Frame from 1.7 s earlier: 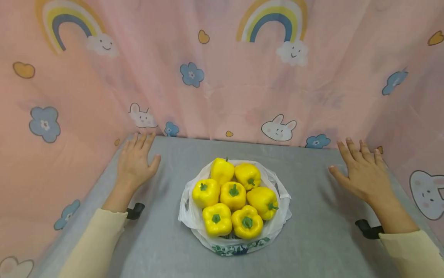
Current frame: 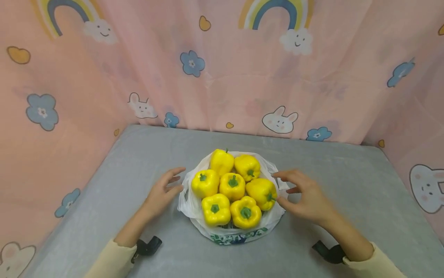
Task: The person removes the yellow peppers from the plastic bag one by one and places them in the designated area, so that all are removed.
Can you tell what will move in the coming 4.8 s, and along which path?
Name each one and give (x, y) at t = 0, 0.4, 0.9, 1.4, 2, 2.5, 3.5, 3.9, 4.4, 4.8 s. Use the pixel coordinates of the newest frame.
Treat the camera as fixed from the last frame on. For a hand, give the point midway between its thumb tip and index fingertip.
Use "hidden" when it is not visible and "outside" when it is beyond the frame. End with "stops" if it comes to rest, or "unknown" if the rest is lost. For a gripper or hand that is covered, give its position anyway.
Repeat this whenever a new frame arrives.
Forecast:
yellow bell pepper: (262, 194) (262, 194) (262, 194) (262, 193) (271, 185) (294, 167) (300, 163) stops
left hand: (191, 177) (197, 181) (199, 182) stops
right hand: (280, 187) (269, 194) (265, 197) (264, 196) (275, 183) (298, 165) (303, 159) (303, 158) (303, 156) (291, 156)

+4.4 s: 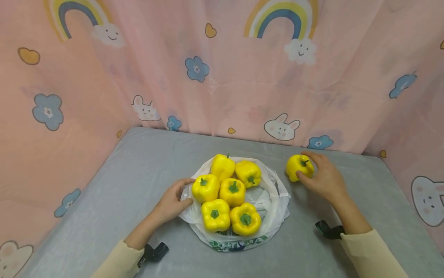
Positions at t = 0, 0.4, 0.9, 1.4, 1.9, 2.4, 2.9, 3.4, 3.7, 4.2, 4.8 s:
yellow bell pepper: (248, 174) (248, 174) (248, 174) (248, 174) (248, 173) (249, 174) (260, 170) (294, 155) (319, 154) (331, 165) (325, 171)
right hand: (305, 163) (293, 163) (263, 174) (255, 177) (255, 176) (256, 175) (267, 166) (303, 150) (327, 146) (340, 155) (333, 160)

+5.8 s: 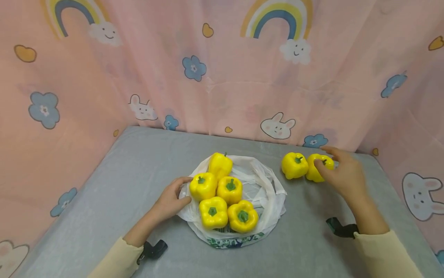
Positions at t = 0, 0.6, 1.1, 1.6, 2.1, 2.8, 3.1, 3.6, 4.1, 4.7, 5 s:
yellow bell pepper: (243, 216) (243, 216) (243, 216) (243, 216) (243, 216) (259, 205) (280, 190) (316, 176) (346, 171) (357, 168) (352, 168)
right hand: (322, 154) (286, 181) (259, 202) (248, 212) (244, 215) (261, 201) (283, 186) (319, 171) (349, 166) (361, 161) (356, 162)

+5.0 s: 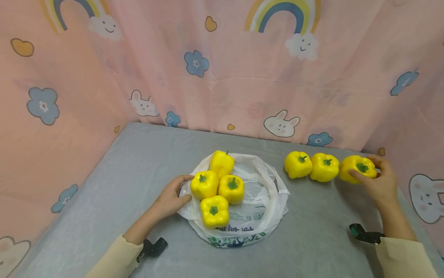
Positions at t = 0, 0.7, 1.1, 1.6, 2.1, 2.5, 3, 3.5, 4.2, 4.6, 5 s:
yellow bell pepper: (358, 169) (349, 172) stops
right hand: (362, 162) (355, 165) (354, 165) (354, 165) (357, 159) (332, 151) (281, 147) (247, 150) (230, 157) stops

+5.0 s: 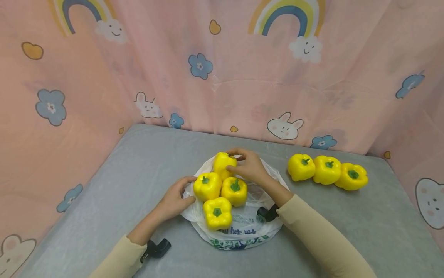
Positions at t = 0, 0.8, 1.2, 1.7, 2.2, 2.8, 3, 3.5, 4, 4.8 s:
yellow bell pepper: (225, 164) (245, 160) (267, 161) (300, 177) (308, 189) (303, 191) stops
right hand: (234, 160) (255, 156) (278, 159) (310, 176) (317, 188) (312, 190) (311, 191) (311, 187) (305, 181) (256, 185)

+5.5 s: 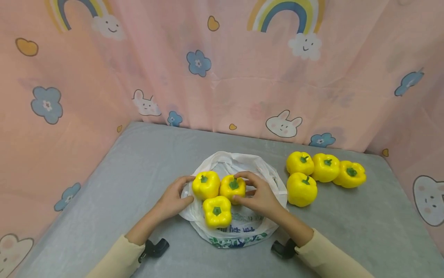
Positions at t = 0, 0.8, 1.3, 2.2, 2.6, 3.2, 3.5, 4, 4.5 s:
yellow bell pepper: (233, 188) (234, 189) (238, 183) (275, 177) (306, 175) (344, 178) (345, 185) (337, 190) (332, 190)
right hand: (239, 186) (239, 186) (245, 179) (282, 171) (313, 169) (351, 175) (354, 180) (345, 184) (340, 184)

